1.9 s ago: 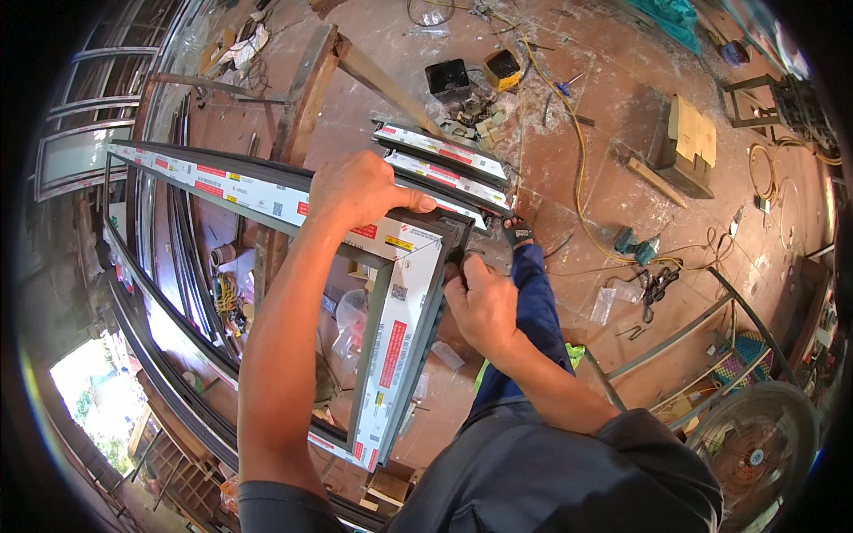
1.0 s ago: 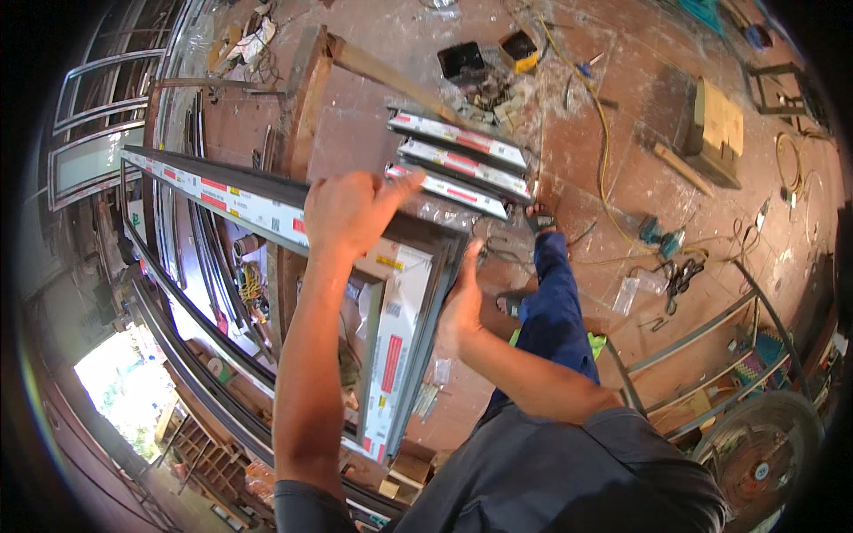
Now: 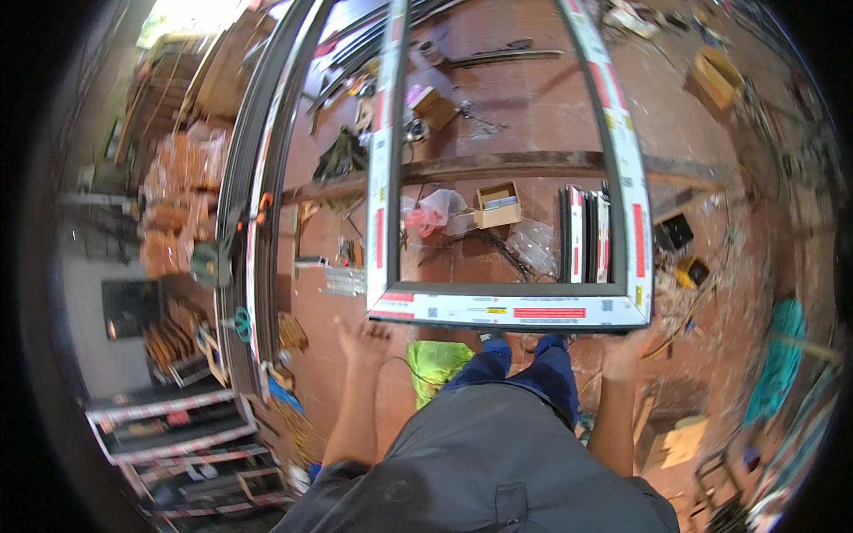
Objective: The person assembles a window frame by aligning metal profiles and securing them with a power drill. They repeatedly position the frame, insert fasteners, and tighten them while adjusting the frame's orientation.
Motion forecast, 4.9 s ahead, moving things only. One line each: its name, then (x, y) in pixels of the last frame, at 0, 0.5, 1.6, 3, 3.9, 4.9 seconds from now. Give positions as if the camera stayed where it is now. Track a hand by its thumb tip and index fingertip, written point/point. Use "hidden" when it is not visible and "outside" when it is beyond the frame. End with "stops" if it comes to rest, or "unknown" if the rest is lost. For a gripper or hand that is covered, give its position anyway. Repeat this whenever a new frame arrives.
aluminium window frame with white labelled film: (504, 160) (447, 174) (425, 199) (377, 191) (493, 193) (454, 203)
left hand: (334, 319)/(363, 315) (377, 315)/(388, 304) (412, 326)/(422, 299) (394, 320)/(404, 317) (369, 308)/(386, 301) (551, 365)/(565, 363)
right hand: (660, 303)/(642, 283) (664, 316)/(650, 303) (357, 264)/(385, 243) (377, 279)/(369, 253) (651, 344)/(636, 327) (599, 365)/(595, 374)

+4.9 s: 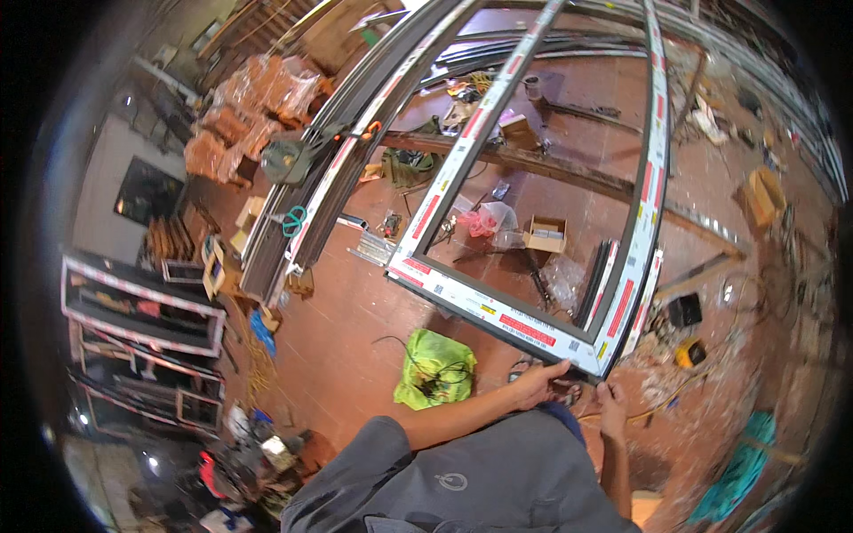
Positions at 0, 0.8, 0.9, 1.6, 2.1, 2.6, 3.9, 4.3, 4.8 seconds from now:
aluminium window frame with white labelled film: (546, 193) (625, 163) stops
left hand: (565, 365)/(575, 370) (465, 378)/(461, 385) (464, 387)/(457, 388) (528, 438)/(527, 441) (566, 503)/(567, 506) (552, 488)/(551, 492) (681, 335)/(681, 331) (686, 340)/(684, 336) (700, 345)/(698, 347)
right hand: (603, 383)/(596, 390) (549, 502)/(548, 509) (539, 506)/(539, 512) (666, 474)/(663, 476) (705, 424)/(702, 428) (704, 432)/(700, 435) (515, 469)/(499, 463) (530, 474)/(520, 482) (552, 477)/(546, 485)

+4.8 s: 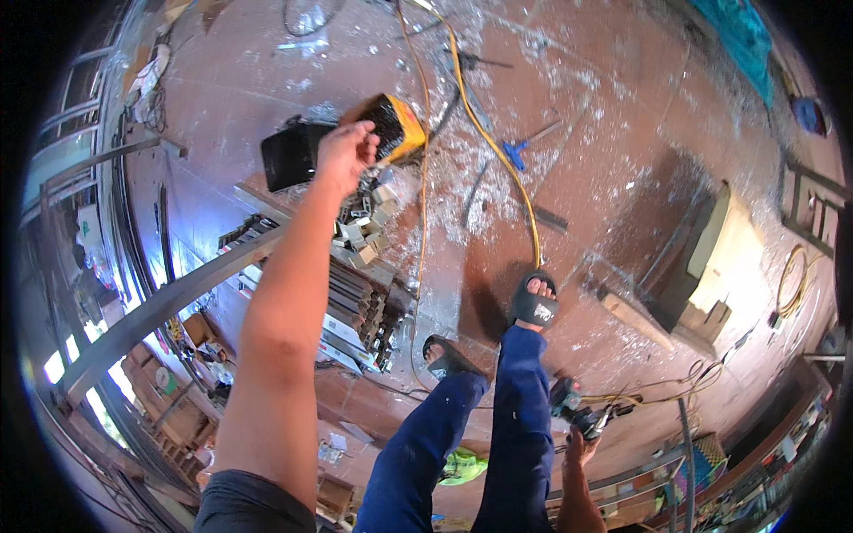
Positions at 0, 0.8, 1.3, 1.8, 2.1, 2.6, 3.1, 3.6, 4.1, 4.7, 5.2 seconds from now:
aluminium window frame with white labelled film: (136, 475) (136, 475) (136, 475) (136, 475) (136, 475) (136, 475) (136, 475) (136, 475) outside stops
teal cordless drill: (577, 408) hidden hidden (727, 376) (749, 323) outside outside outside outside outside outside
small screws: (369, 132) hidden hidden hidden hidden outside outside outside hidden hidden hidden

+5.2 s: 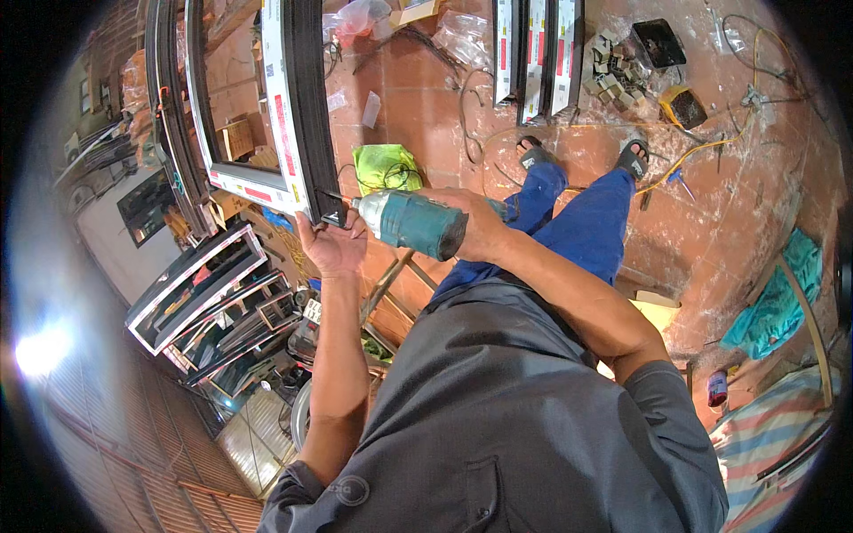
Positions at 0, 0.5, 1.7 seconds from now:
aluminium window frame with white labelled film: (260, 107) (259, 108) (261, 131)
teal cordless drill: (418, 223) (419, 153) (468, 241)
left hand: (293, 212)/(323, 198) (294, 213)/(326, 193) (335, 249)/(345, 235)
right hand: (417, 241)/(404, 200) (414, 191)/(418, 181) (468, 264)/(444, 217)

